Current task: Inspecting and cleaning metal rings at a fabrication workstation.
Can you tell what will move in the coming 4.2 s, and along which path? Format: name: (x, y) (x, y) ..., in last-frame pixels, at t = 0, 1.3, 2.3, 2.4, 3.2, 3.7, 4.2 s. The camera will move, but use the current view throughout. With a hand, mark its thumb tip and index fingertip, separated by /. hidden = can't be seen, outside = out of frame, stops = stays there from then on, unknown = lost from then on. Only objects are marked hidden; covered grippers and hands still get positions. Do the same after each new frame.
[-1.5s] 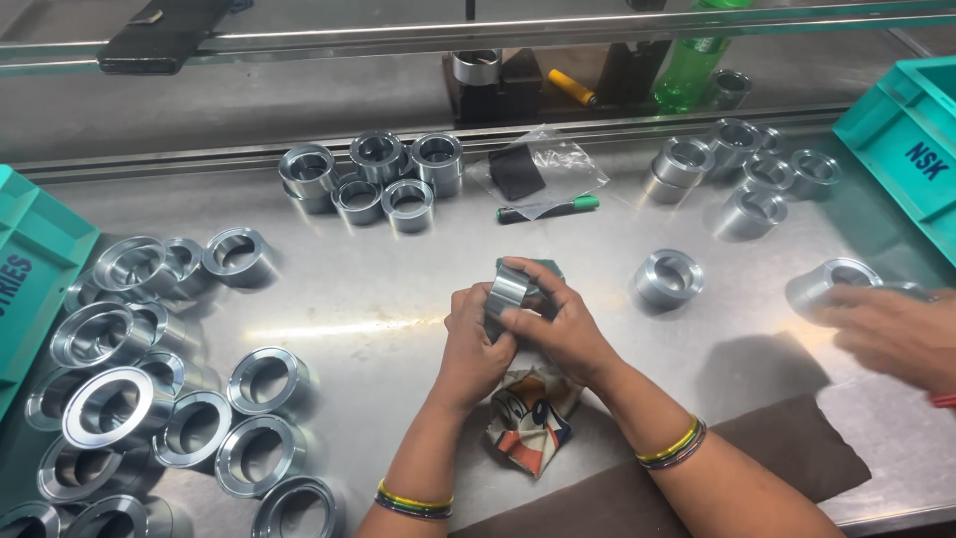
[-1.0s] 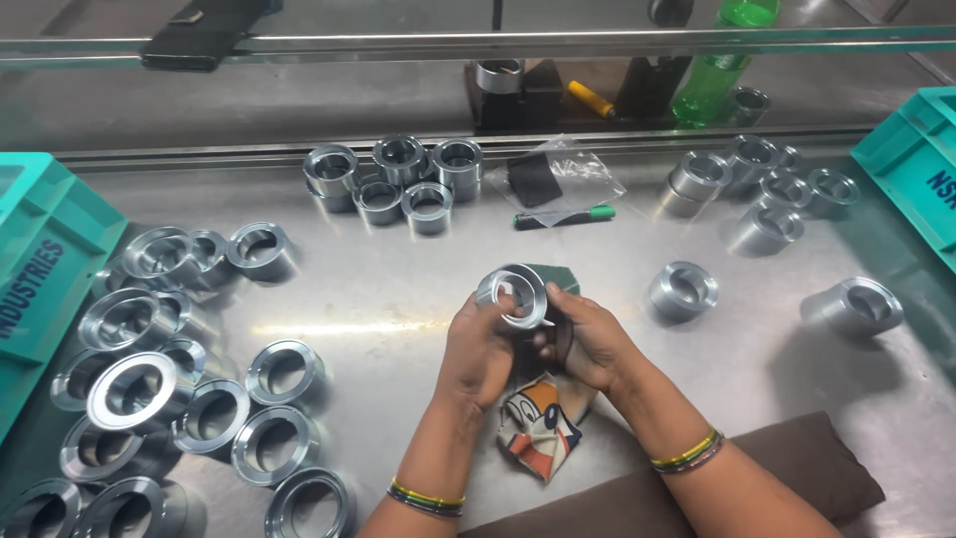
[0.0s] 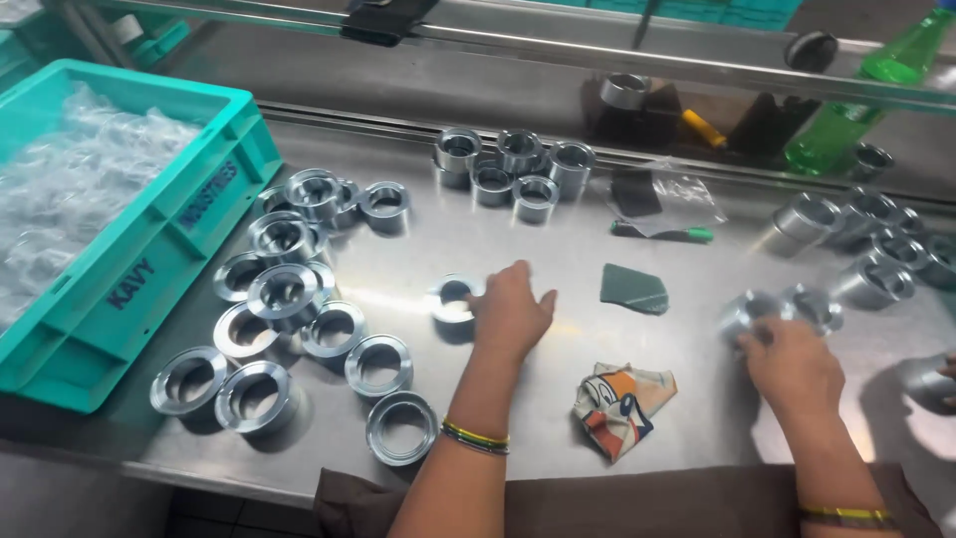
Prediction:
shiny metal ring: (751, 317) (797, 322) stops
shiny metal ring: (454, 302) (601, 299) (595, 305) (598, 309) (592, 306) (602, 305) (601, 307)
green scouring pad: (633, 288) (639, 316) (611, 292) (597, 290) (627, 339) (647, 335) (633, 316)
left hand: (549, 295)/(522, 277) (589, 344)/(570, 273) (591, 354)/(572, 267) (590, 353)/(570, 265) (593, 348)/(567, 269) (590, 346)/(589, 273) (599, 350)/(575, 265)
right hand: (742, 338)/(758, 324) (632, 338)/(650, 287) (595, 286)/(598, 286) (585, 282)/(590, 280) (618, 329)/(618, 329) (637, 310)/(632, 318) (612, 297)/(616, 302)

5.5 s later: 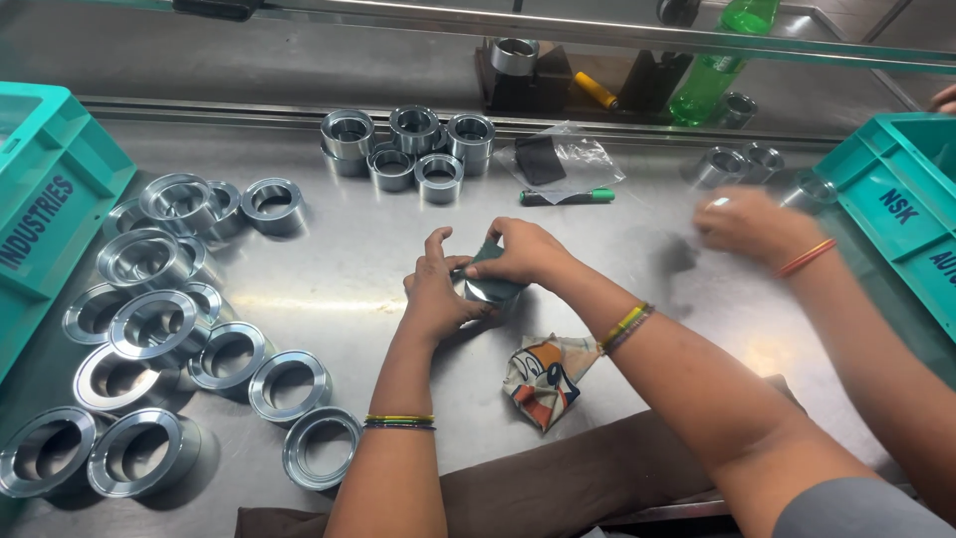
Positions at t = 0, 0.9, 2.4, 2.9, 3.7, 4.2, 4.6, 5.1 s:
shiny metal ring: (478, 284) (492, 289) (512, 281) (503, 280) (492, 256) (516, 286) hidden hidden
green scouring pad: (494, 269) (499, 273) (506, 214) (506, 214) (548, 263) hidden hidden hidden
left hand: (495, 317)/(447, 230) (499, 317)/(449, 229) (517, 310)/(528, 251) (521, 309)/(525, 266) (499, 289)/(495, 249) (511, 310)/(523, 274) (511, 303)/(512, 274) (514, 302)/(517, 267)
right hand: (473, 280)/(494, 244) (475, 277)/(498, 255) (543, 258)/(510, 276) (529, 277)/(508, 252) (565, 274)/(559, 259) (512, 220)/(498, 237) (464, 286)/(454, 242) (502, 266)/(489, 218)

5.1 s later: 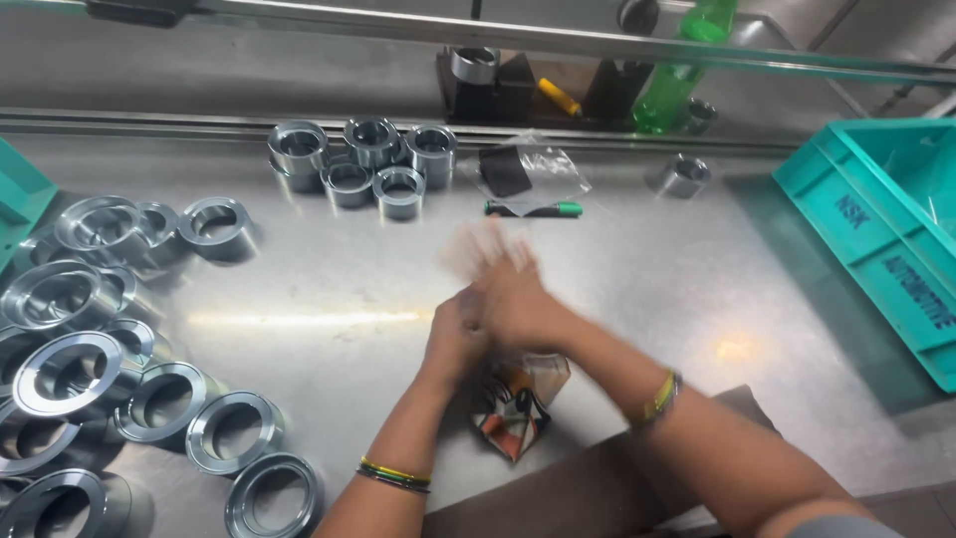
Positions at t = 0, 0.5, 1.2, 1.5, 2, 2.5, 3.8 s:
shiny metal ring: hidden hidden (483, 284) (492, 293) (500, 289) (468, 287) (716, 288)
left hand: (490, 316)/(492, 279) (498, 311)/(493, 280) (489, 315)/(488, 285) (502, 322)/(499, 290) (506, 325)/(504, 282) (430, 264)/(451, 284) unknown
right hand: (476, 279)/(460, 229) (478, 275)/(454, 226) (479, 308)/(508, 244) (522, 263)/(482, 272) (529, 270)/(501, 265) (522, 274)/(494, 295) (702, 388)/(704, 376)

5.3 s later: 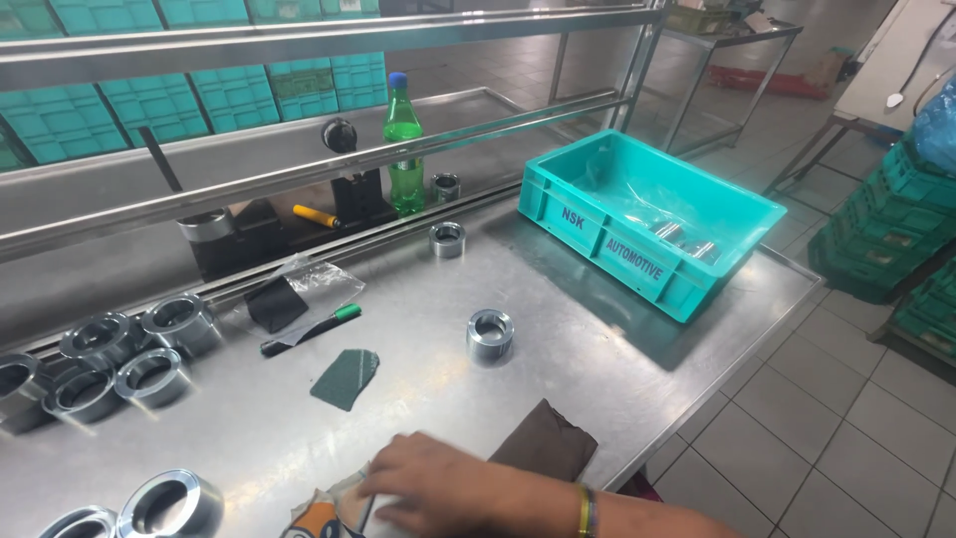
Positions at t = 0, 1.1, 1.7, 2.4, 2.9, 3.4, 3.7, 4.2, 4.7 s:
cartoon-print cloth rag: (332, 513) (401, 375) stops
shiny metal ring: hidden (261, 452) (296, 449) (305, 442) (291, 453) (298, 486) (427, 448) (483, 378) (499, 305)
shiny metal ring: hidden (175, 521) (175, 521) (175, 521) (175, 521) (175, 521) (175, 521) (304, 474) (295, 462)
left hand: (100, 510)/(123, 500) (313, 471)/(275, 434) (328, 486)/(301, 435) (324, 487)/(311, 439) (317, 480)/(305, 447) (247, 469)/(286, 469) (290, 455)/(275, 460) (332, 483)/(308, 450) (332, 473)/(313, 469)
right hand: (386, 513)/(370, 490) (281, 481)/(282, 408) (311, 426)/(303, 411) (315, 412)/(293, 422) (301, 430)/(289, 416) (309, 457)/(309, 466) (431, 496)/(439, 463) (482, 410)/(498, 379) (363, 379)/(359, 345)

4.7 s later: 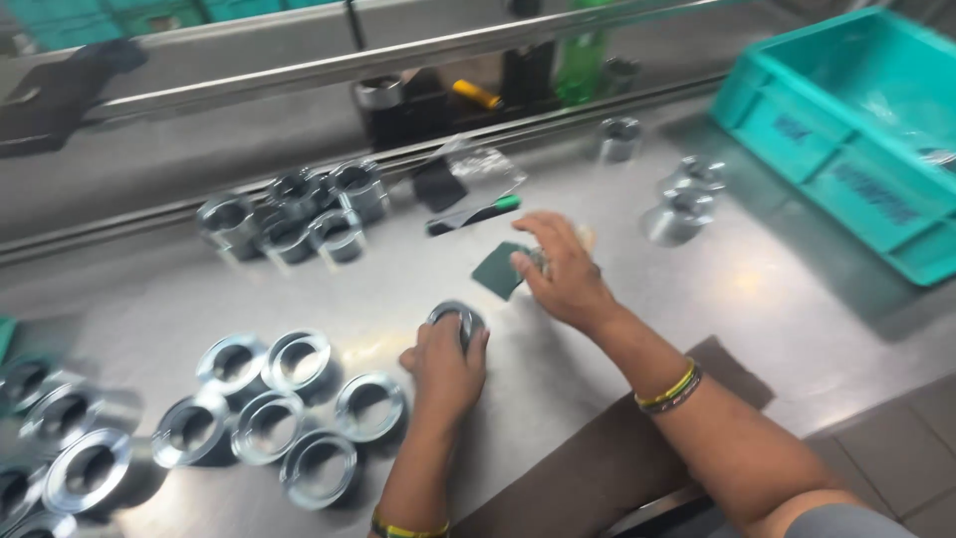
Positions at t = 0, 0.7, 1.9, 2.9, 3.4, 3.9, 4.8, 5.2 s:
shiny metal ring: (454, 324) (477, 316) (475, 314) (691, 279) (732, 243) stops
shiny metal ring: (369, 408) (369, 408) (369, 408) (369, 408) (432, 321) (473, 306) (476, 307) (463, 307)
left hand: (483, 340)/(464, 334) (484, 354)/(473, 313) (488, 343)/(472, 309) (477, 334)/(442, 337) (471, 351)/(448, 332) (486, 338)/(473, 305) (496, 342)/(476, 298) (482, 332)/(469, 303)
right hand: (522, 259)/(521, 225) (475, 310)/(463, 290) (474, 311)/(459, 286) (688, 292)/(693, 287) (490, 316)/(477, 281) (501, 277)/(463, 314) (495, 308)/(478, 276) (491, 290)/(474, 290)

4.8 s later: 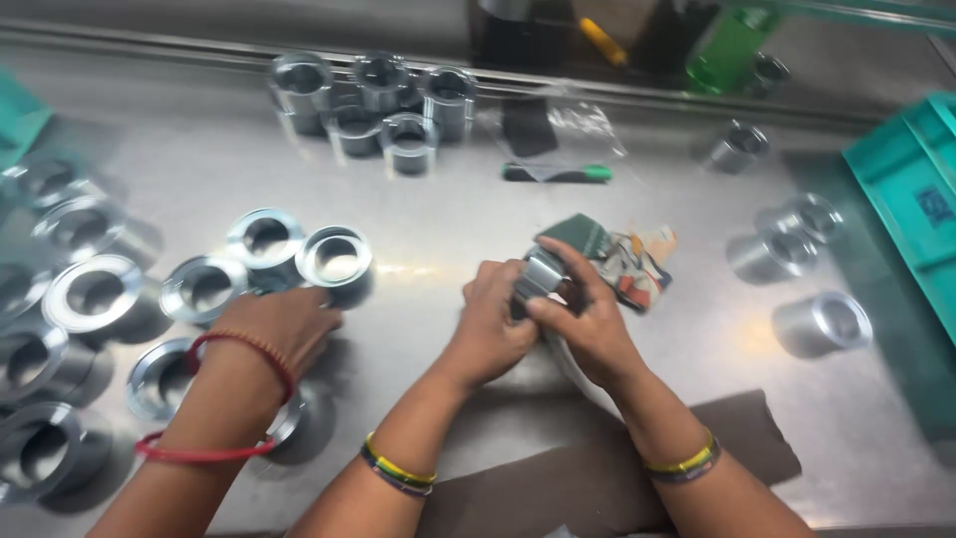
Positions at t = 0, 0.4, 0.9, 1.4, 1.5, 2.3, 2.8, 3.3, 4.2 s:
shiny metal ring: (539, 278) (523, 275) (544, 336) (730, 306) stops
shiny metal ring: (335, 259) (335, 259) (335, 259) (387, 251) (415, 258) (526, 264) (523, 258) (531, 266) (517, 266)
left hand: (534, 320)/(533, 266) (528, 306)/(525, 269) (466, 241)/(431, 236) (442, 267)/(424, 257) (454, 277)/(448, 276) (517, 302)/(514, 256) (516, 297)/(515, 249) (517, 305)/(522, 254) (519, 293)/(521, 257)
right hand: (552, 286)/(542, 244) (553, 265)/(532, 258) (564, 346)/(566, 341) (682, 257)/(686, 245) (610, 235)/(606, 224) (547, 226)/(503, 238) (515, 261)/(503, 225) (543, 228)/(501, 235) (537, 242)/(512, 230)

